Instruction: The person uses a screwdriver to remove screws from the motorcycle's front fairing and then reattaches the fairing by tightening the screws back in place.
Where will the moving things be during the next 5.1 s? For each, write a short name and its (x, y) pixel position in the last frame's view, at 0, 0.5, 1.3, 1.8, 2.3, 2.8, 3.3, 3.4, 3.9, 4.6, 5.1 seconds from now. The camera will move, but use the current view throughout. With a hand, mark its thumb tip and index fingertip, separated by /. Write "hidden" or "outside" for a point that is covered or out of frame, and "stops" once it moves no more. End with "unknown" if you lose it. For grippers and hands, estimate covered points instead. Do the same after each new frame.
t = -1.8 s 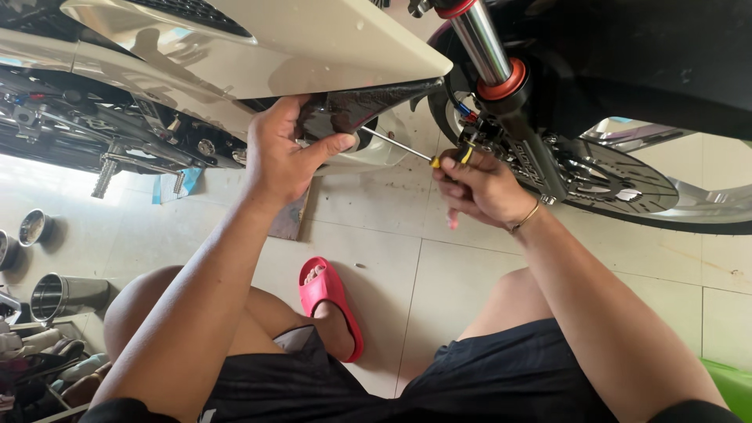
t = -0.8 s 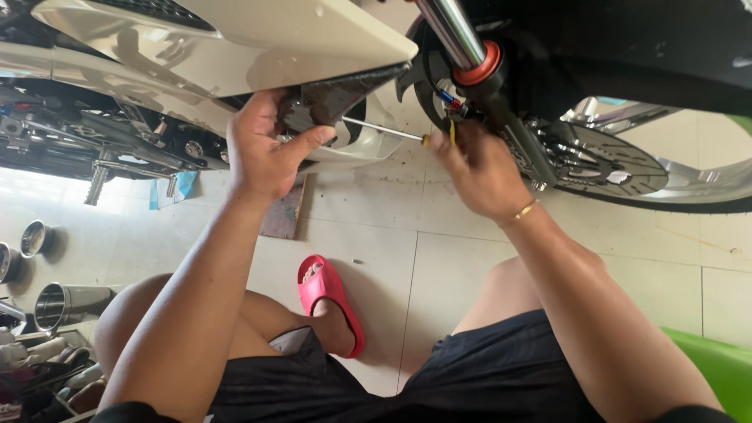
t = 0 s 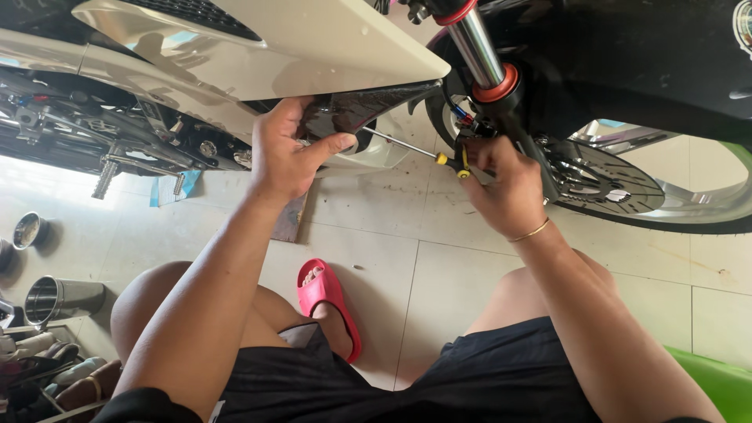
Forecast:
right hand: (465, 170)/(479, 159) (467, 153)/(457, 187) (468, 178)/(473, 169) (461, 158)/(459, 155) (455, 171)/(472, 139) (460, 150)/(447, 176) (459, 164)/(453, 145) (465, 162)/(456, 146) (457, 179)/(457, 153) (474, 165)/(456, 141) (460, 171)/(464, 169)

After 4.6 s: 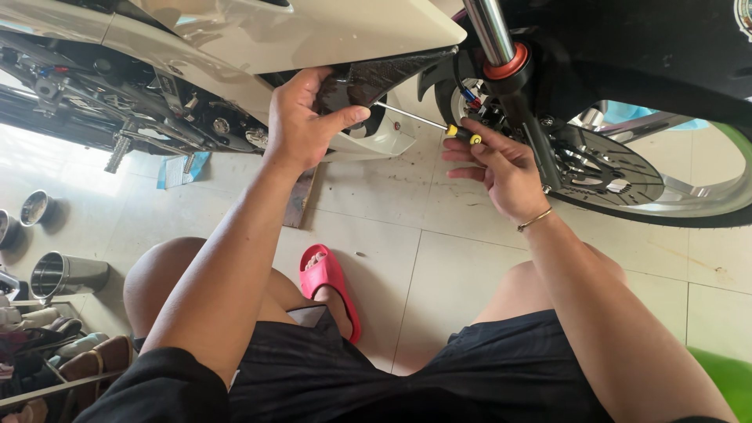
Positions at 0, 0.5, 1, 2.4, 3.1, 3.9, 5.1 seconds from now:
black and yellow T-handle screwdriver: (450, 129) (447, 133) (442, 139) (448, 127) (446, 138) (434, 140) (466, 188)
left hand: (365, 113)/(352, 72) (367, 113)/(353, 70) (365, 113)/(353, 72) (369, 114)/(333, 77) (402, 115)/(408, 118) (400, 119)/(412, 112) (382, 102)/(383, 99)
right hand: (480, 145)/(463, 122) (466, 152)/(470, 148) (455, 157)/(460, 136) (473, 155)/(471, 118) (464, 158)/(457, 128) (471, 147)/(464, 133) (453, 189)/(445, 190)

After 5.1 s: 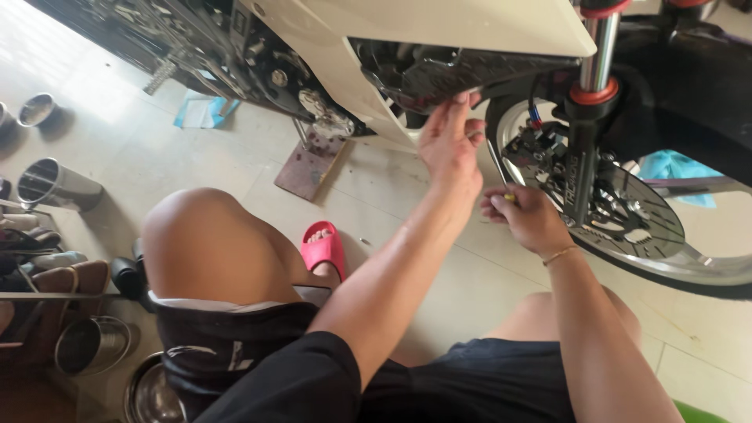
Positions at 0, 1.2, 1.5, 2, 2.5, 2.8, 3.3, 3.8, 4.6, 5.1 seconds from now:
black and yellow T-handle screwdriver: (508, 197) (409, 195) (400, 202) (379, 204) (309, 189) (324, 200) (344, 184) (360, 197) (403, 195) (423, 195)
small silver screw: hidden hidden hidden (307, 168) (255, 128) (304, 161) hidden hidden hidden (376, 181)
left hand: (467, 93)/(464, 91) (376, 181)/(385, 177) (337, 175)/(346, 180) (286, 145)/(287, 152) (221, 114)/(227, 128) (291, 151)/(288, 155) (335, 167)/(338, 172) (345, 173)/(349, 175) (352, 186)/(360, 188) (365, 172)/(372, 177)
right hand: (495, 195)/(486, 194) (408, 201)/(408, 209) (399, 215)/(396, 220) (373, 210)/(374, 215) (304, 198)/(298, 203) (321, 201)/(318, 212) (343, 182)/(338, 191) (357, 196)/(359, 200) (405, 189)/(406, 201) (439, 171)/(424, 185)

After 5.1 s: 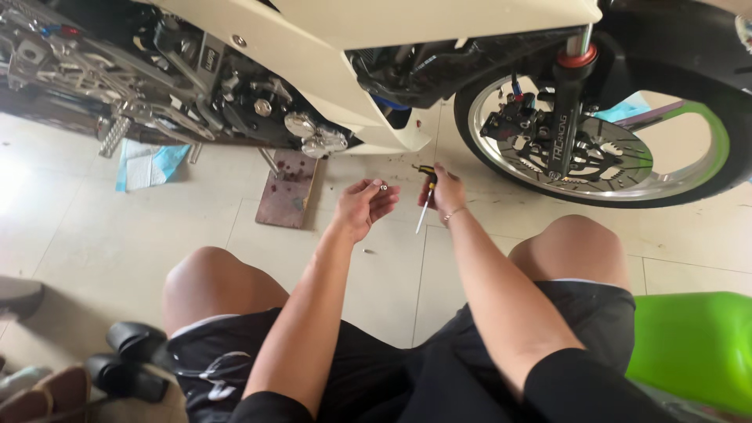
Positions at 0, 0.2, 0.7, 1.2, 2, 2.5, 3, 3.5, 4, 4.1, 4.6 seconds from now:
black and yellow T-handle screwdriver: (429, 188) (430, 189) (446, 179) (442, 138) (445, 135) (449, 135) (445, 131) stops
small silver screw: (383, 187) (399, 190) hidden hidden hidden hidden hidden (448, 181) stops
left hand: (376, 180)/(383, 183) (384, 185)/(392, 186) (416, 194)/(418, 197) (417, 166)/(427, 158) (437, 144)/(441, 133) (436, 134)/(436, 116) (420, 111)/(410, 90) (417, 110)/(411, 87) (415, 111)/(408, 96) stops
right hand: (438, 162)/(427, 178) (438, 165)/(425, 181) (452, 158)/(443, 170) (448, 116)/(442, 130) (450, 118)/(443, 132) (453, 115)/(445, 131) (447, 111)/(442, 128) (444, 111)/(441, 128) (443, 115)/(439, 126) (442, 117)/(439, 129) (442, 124)/(440, 130)

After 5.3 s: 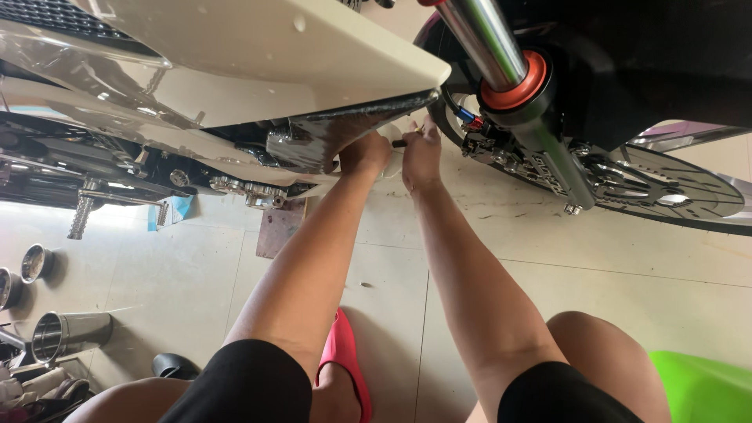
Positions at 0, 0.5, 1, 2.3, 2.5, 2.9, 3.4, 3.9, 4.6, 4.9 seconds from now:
right hand: (407, 133)/(423, 107) (404, 137)/(392, 125) (414, 135)/(423, 125) (406, 147)/(416, 132) (415, 154)/(419, 148) (409, 129)/(404, 115) (417, 150)/(408, 143) (421, 152)/(410, 134) (418, 133)/(413, 116) (412, 137)/(402, 130)

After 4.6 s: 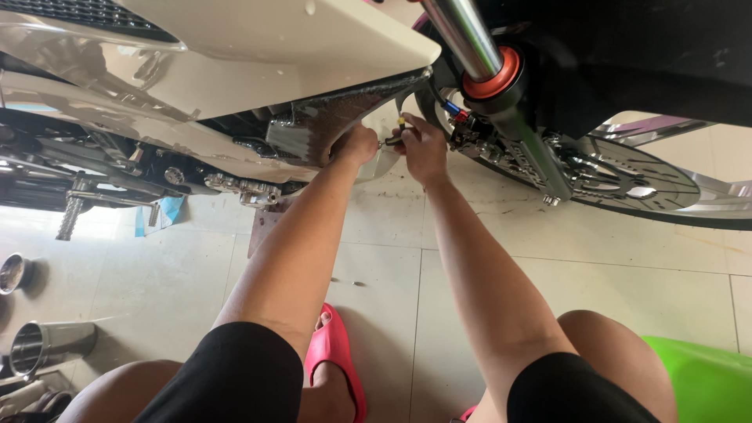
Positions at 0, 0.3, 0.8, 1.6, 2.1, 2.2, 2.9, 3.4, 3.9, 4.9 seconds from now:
black and yellow T-handle screwdriver: (398, 133) (391, 141) (404, 142) (395, 129) (402, 136) (403, 138) (398, 136) (398, 155) (404, 144) (397, 148)
right hand: (407, 131)/(402, 116) (401, 137)/(391, 130) (411, 148)/(401, 133) (405, 137)/(398, 124) (408, 151)/(409, 139) (412, 156)/(415, 137) (412, 132)/(407, 139) (405, 147)/(394, 142) (408, 151)/(405, 134) (408, 139)/(395, 137)

